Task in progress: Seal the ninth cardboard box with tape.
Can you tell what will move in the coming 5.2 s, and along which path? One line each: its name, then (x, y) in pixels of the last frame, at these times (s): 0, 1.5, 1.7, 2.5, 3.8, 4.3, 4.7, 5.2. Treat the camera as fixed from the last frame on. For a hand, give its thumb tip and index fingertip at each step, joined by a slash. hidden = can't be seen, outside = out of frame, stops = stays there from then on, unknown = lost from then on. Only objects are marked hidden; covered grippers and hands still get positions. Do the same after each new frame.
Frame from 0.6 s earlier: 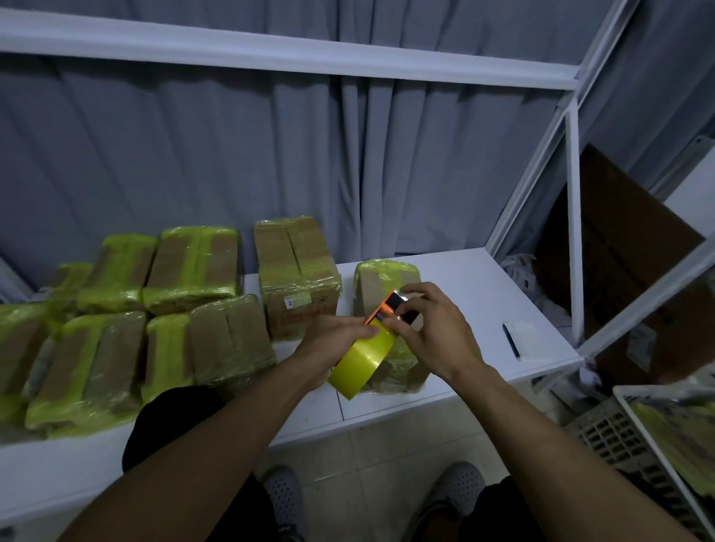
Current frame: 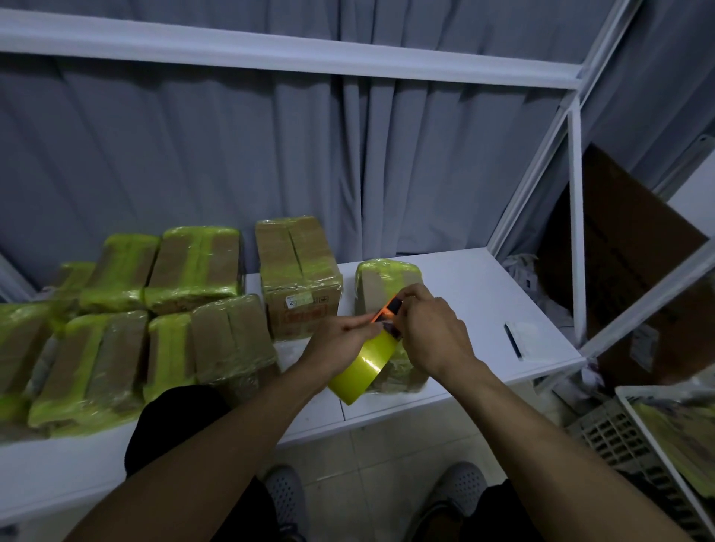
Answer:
orange and blue tape dispenser with yellow tape roll: (369, 353) (383, 333) (374, 336) (355, 357) (373, 341) (379, 322) (390, 315) (398, 305)
left hand: (380, 323)/(381, 310) (407, 313)/(389, 330) (401, 316)/(380, 332) (389, 330)/(362, 333) (390, 318)/(378, 332) (377, 320)/(382, 301) (373, 311)/(384, 299) (364, 280)/(387, 285)
right hand: (396, 318)/(401, 315) (406, 298)/(413, 303) (407, 306)/(406, 301) (389, 312)/(390, 315) (412, 297)/(412, 298) (421, 267)/(434, 256) (399, 299)/(407, 297) (438, 282)/(400, 287)

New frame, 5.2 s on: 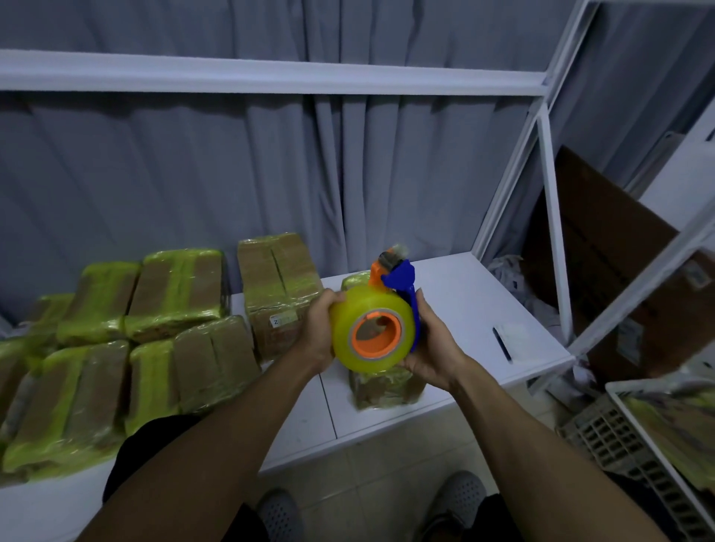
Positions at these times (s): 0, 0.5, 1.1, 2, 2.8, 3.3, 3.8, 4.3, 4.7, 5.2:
orange and blue tape dispenser with yellow tape roll: (379, 318) (392, 306) (451, 353) (436, 357) (436, 353) (471, 357) (462, 346) (459, 344) (457, 338) (433, 303)
small cardboard box with yellow tape: (384, 346) (384, 346) (384, 346) (384, 346) (395, 318) (400, 315) (399, 310) (393, 303) (381, 297) (351, 278)
left hand: (343, 296)/(366, 300) (368, 255)/(371, 270) (311, 302)/(321, 309) (350, 366)/(349, 370) (363, 354)/(377, 333) (359, 349)/(372, 328) (388, 345)/(376, 330) (395, 341)/(395, 316) (403, 329)/(414, 309) (436, 299)/(425, 293)
right hand: (417, 293)/(380, 301) (397, 304)/(398, 305) (432, 346)/(460, 336) (419, 369)/(449, 340) (419, 362)/(451, 346) (454, 364)/(487, 354) (452, 353)/(474, 336) (443, 349)/(473, 349) (454, 331)/(463, 347) (431, 318)/(439, 323)

